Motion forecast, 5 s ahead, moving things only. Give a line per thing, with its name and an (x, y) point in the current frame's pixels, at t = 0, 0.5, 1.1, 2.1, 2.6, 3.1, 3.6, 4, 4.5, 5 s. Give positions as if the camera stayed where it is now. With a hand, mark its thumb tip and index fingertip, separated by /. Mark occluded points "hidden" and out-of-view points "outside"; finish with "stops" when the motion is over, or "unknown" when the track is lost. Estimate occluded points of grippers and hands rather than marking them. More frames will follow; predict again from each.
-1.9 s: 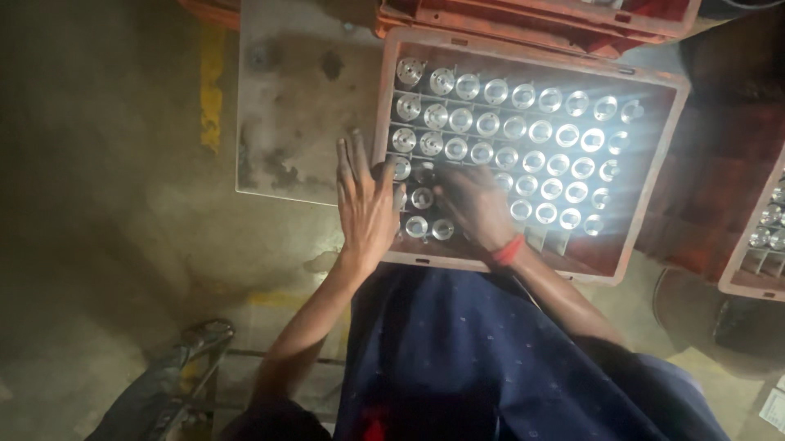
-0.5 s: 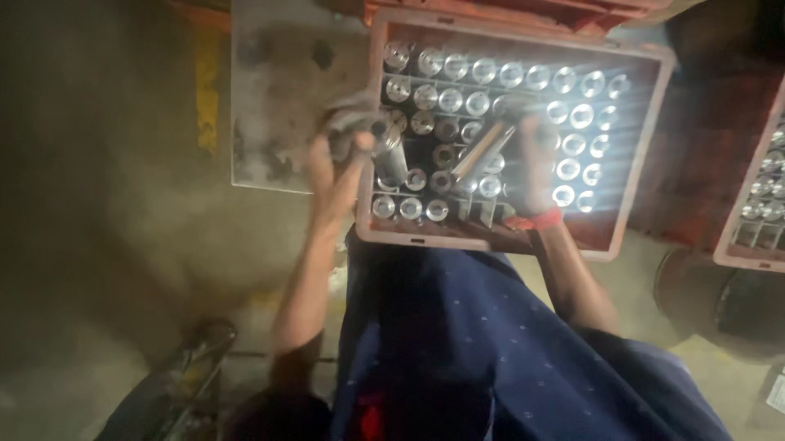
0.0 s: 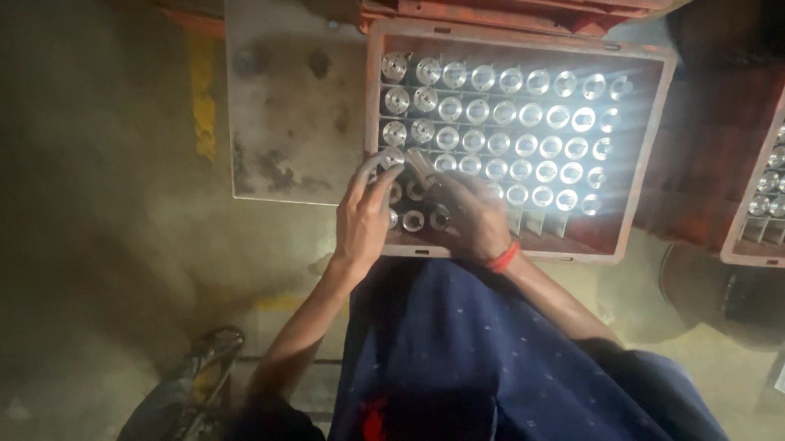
steel cylinder: (415, 192) (412, 196) (439, 186) (415, 188) hidden hidden hidden hidden hidden hidden
steel cylinder: (413, 222) hidden hidden (415, 217) (458, 210) (414, 221) stops
steel cylinder: (454, 76) (454, 76) (454, 76) (454, 76) (445, 74) (436, 72) (428, 70) (435, 62) (445, 78) (453, 74)
steel cylinder: (483, 78) (483, 78) (483, 78) (483, 78) (493, 80) (503, 82) (512, 84) (494, 73) (479, 90) (485, 76)
left hand: (391, 191)/(402, 168) (371, 196)/(377, 179) (373, 189)/(371, 164) (382, 222)/(381, 217) (402, 217)/(404, 206) (375, 207)/(371, 192) (457, 85)/(442, 56) (454, 67)/(435, 51) (444, 95)/(443, 60) (454, 106)/(444, 91)
right hand: (434, 213)/(438, 169) (421, 196)/(416, 175) (447, 177)/(440, 171) (415, 230)/(403, 219) (449, 215)/(447, 196) (406, 207)/(403, 185) (487, 97)/(501, 60) (488, 74)/(502, 60) (481, 111)/(492, 80) (475, 122)/(473, 100)

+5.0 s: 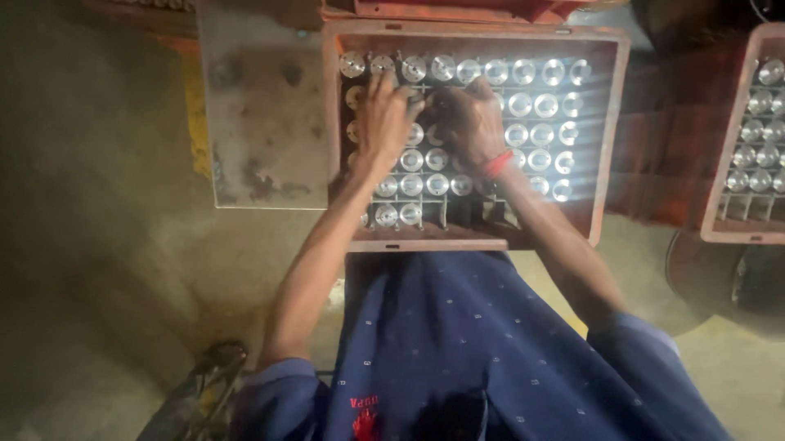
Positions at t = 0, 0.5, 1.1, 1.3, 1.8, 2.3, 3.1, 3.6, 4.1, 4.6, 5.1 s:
steel cylinder: (411, 100) (410, 117) (411, 105) stops
steel cylinder: (439, 103) (461, 116) (445, 106) (439, 102) stops
steel cylinder: hidden hidden (440, 136) (485, 138) (445, 134) (443, 134) (439, 135) (439, 135) (439, 135) hidden hidden
steel cylinder: (411, 185) (411, 185) (411, 185) (411, 185) hidden hidden (410, 190) (406, 202) (414, 195) (417, 190) hidden
steel cylinder: (437, 185) (437, 185) (437, 185) (437, 185) hidden hidden (439, 188) (490, 198) (443, 191) (443, 191) hidden
steel cylinder: (411, 214) (411, 214) (411, 214) (411, 214) (411, 214) (411, 214) (411, 214) (417, 219) (423, 224) (429, 229) (418, 223)
left hand: (423, 103)/(412, 89) (419, 125)/(407, 92) (414, 143)/(406, 117) (408, 133)/(394, 116) (404, 170)/(418, 140) (417, 169)/(405, 151) (407, 201)/(408, 177) (406, 202)/(394, 180) (409, 217)/(415, 195) (354, 191)/(350, 179) (358, 193)/(352, 182)
right hand: (444, 117)/(440, 96) (459, 125)/(472, 99) (447, 150)/(442, 134) (506, 128)/(506, 112) (459, 175)/(453, 141) (443, 180)/(442, 164) (437, 214)/(444, 181) (499, 191)/(501, 178) (449, 228)/(446, 195) (449, 236)/(443, 223) (439, 250)/(433, 223)

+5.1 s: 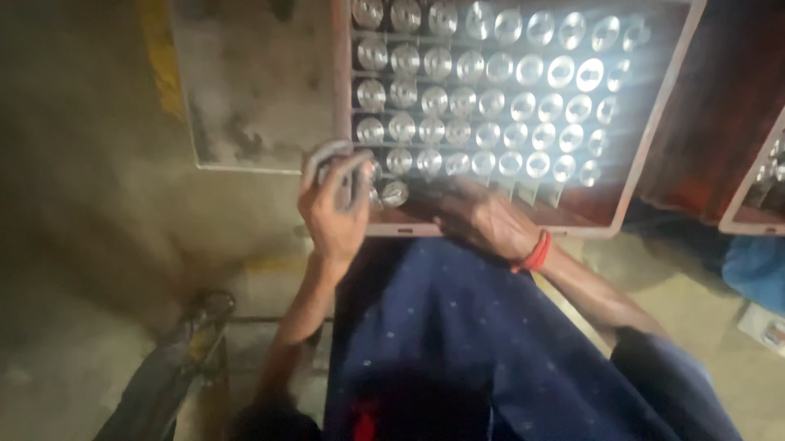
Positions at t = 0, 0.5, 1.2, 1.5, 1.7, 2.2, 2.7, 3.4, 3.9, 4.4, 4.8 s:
steel cylinder: hidden hidden (487, 48) (479, 18) hidden hidden hidden hidden (493, 16) stops
steel cylinder: hidden hidden (624, 27) (529, 23) hidden hidden hidden hidden (521, 20) stops
steel cylinder: hidden hidden hidden hidden (543, 60) (564, 55) (528, 68) (520, 62) (515, 57) stops
steel cylinder: hidden hidden hidden hidden hidden hidden hidden hidden (461, 120) (456, 119) (453, 137)
steel cylinder: hidden hidden hidden hidden hidden hidden hidden hidden (529, 125) (534, 137) (519, 145)
left hand: (368, 165)/(363, 152) (474, 67)/(468, 44) outside (470, 35)/(482, 1) (471, 55)/(470, 35) (480, 41)/(464, 18) (461, 81)/(478, 56) (459, 70)/(462, 63) (466, 118)/(475, 94) (472, 128)/(458, 108) (472, 145)/(464, 110)
right hand: (449, 225)/(444, 195) (536, 66)/(546, 37) outside/(608, 1) (526, 56)/(531, 16) (530, 69)/(530, 43) (604, 34)/(600, 17) (523, 106)/(533, 62) (598, 85)/(594, 63) (526, 135)/(529, 99) (528, 136)/(534, 115) (513, 153)/(530, 122)

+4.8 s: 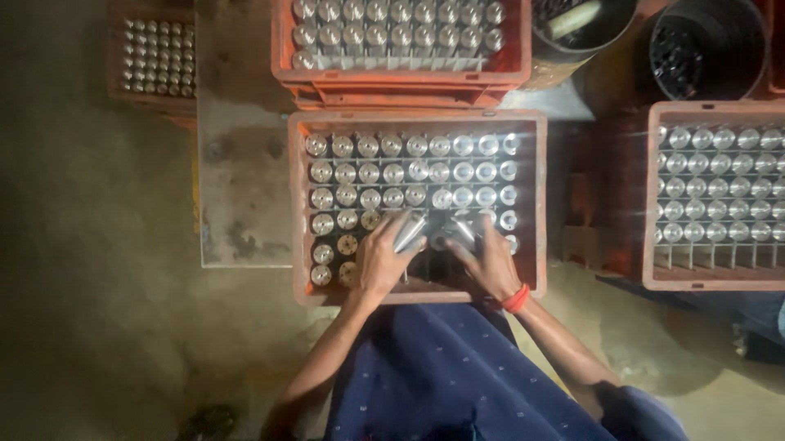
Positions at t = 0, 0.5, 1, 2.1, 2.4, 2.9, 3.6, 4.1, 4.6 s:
steel cylinder: (457, 233) (442, 221) stops
steel cylinder: (441, 243) (443, 244) (487, 240) hidden hidden hidden hidden hidden hidden
steel cylinder: (463, 144) (463, 144) hidden (434, 136) (436, 135) (417, 150) hidden hidden hidden
steel cylinder: (487, 144) (487, 144) hidden (473, 134) (474, 135) (492, 154) hidden hidden hidden
steel cylinder: (486, 171) (486, 171) hidden hidden hidden hidden hidden (492, 176) (532, 182)
left hand: (421, 237)/(412, 210) (420, 252)/(410, 234) (409, 233)/(413, 223) (448, 144)/(444, 123) (444, 142)/(435, 126) (429, 146)/(415, 131) (439, 180)/(425, 158) (464, 183)/(456, 165) (445, 171)/(438, 162)
right hand: (453, 240)/(464, 214) (448, 262)/(442, 242) (504, 223)/(497, 206) (465, 146)/(465, 132) (463, 148)/(466, 130) (467, 162)/(476, 142) (459, 192)/(462, 156) (489, 191)/(491, 164) (558, 162)/(555, 151)

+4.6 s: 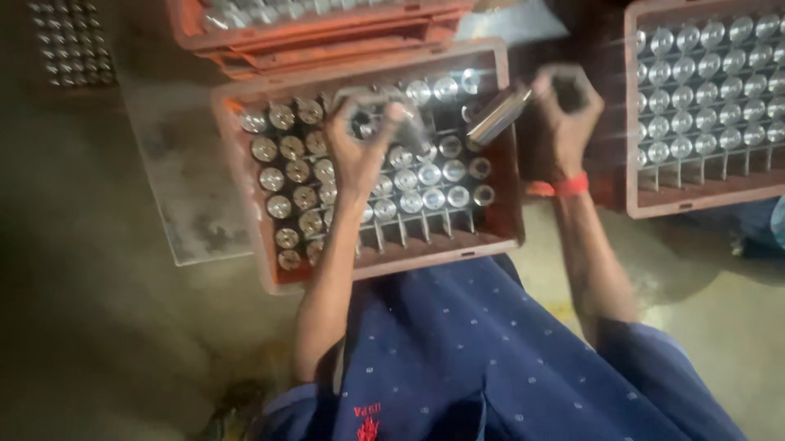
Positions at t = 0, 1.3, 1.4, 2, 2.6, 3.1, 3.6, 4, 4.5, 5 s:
steel cylinder: (498, 118) (452, 118) stops
steel cylinder: hidden (415, 172) (417, 169) hidden hidden (427, 150) stops
steel cylinder: hidden (514, 137) (490, 160) hidden hidden (452, 146) stops
steel cylinder: hidden hidden hidden (417, 181) (426, 194) (431, 176) stops
steel cylinder: hidden hidden hidden (468, 175) (486, 188) (457, 171) stops
steel cylinder: hidden hidden (458, 196) hidden hidden (458, 199) (508, 198) (467, 200) hidden hidden
steel cylinder: hidden hidden hidden hidden hidden (479, 173) hidden hidden hidden (460, 172)
left hand: (401, 121)/(394, 111) (401, 152)/(429, 141) (428, 167)/(426, 151) (434, 186)/(418, 169) (440, 200)/(428, 172) (437, 216)/(420, 196) (421, 209)/(416, 191) (437, 232)/(447, 209) (460, 163)/(464, 151) (461, 175)/(449, 160)
right hand: (523, 90)/(521, 77) (497, 134)/(500, 117) (465, 166)/(473, 142) (465, 189)/(455, 173) (476, 198)/(477, 169) (472, 219)/(463, 207) (523, 189)/(523, 178) (478, 227)/(472, 198) (482, 212)/(486, 179) (474, 218)/(477, 195)

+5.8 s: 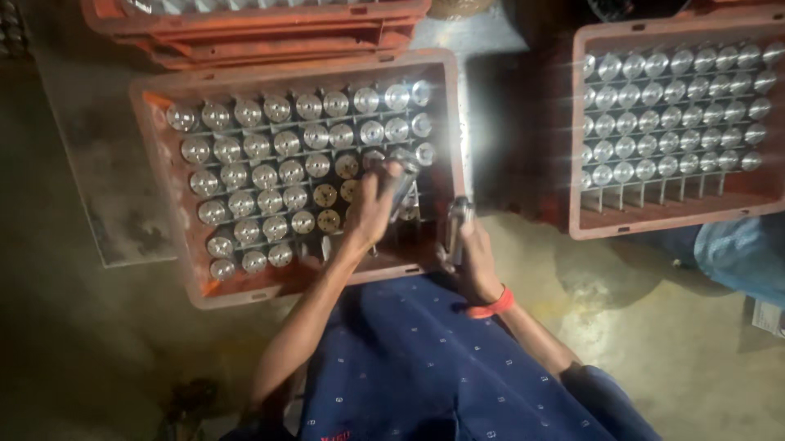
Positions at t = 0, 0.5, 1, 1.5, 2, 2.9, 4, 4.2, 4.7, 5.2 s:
steel cylinder: (456, 230) (444, 220) (432, 209) (432, 209) (432, 209) (432, 209) hidden hidden hidden hidden
steel cylinder: hidden hidden (421, 116) (393, 129) (425, 121) (425, 121) hidden hidden hidden hidden
steel cylinder: hidden hidden (432, 151) (444, 184) (433, 150) hidden hidden hidden hidden hidden
steel cylinder: (423, 92) (423, 92) (423, 92) hidden hidden (456, 122) (425, 105) stops
left hand: (401, 164)/(417, 160) (407, 161)/(412, 147) (431, 119)/(418, 107) (403, 128)/(405, 111) (366, 144)/(371, 132) (207, 231)/(199, 221) (190, 166)/(191, 186) (186, 173)/(177, 190) (174, 188)/(173, 215) (168, 183)/(162, 201)
right hand: (458, 231)/(460, 206) (448, 205)/(452, 186) (430, 161)/(436, 140) (429, 189)/(446, 164) (437, 151)/(445, 128) (437, 124)/(458, 102) outside outside outside outside

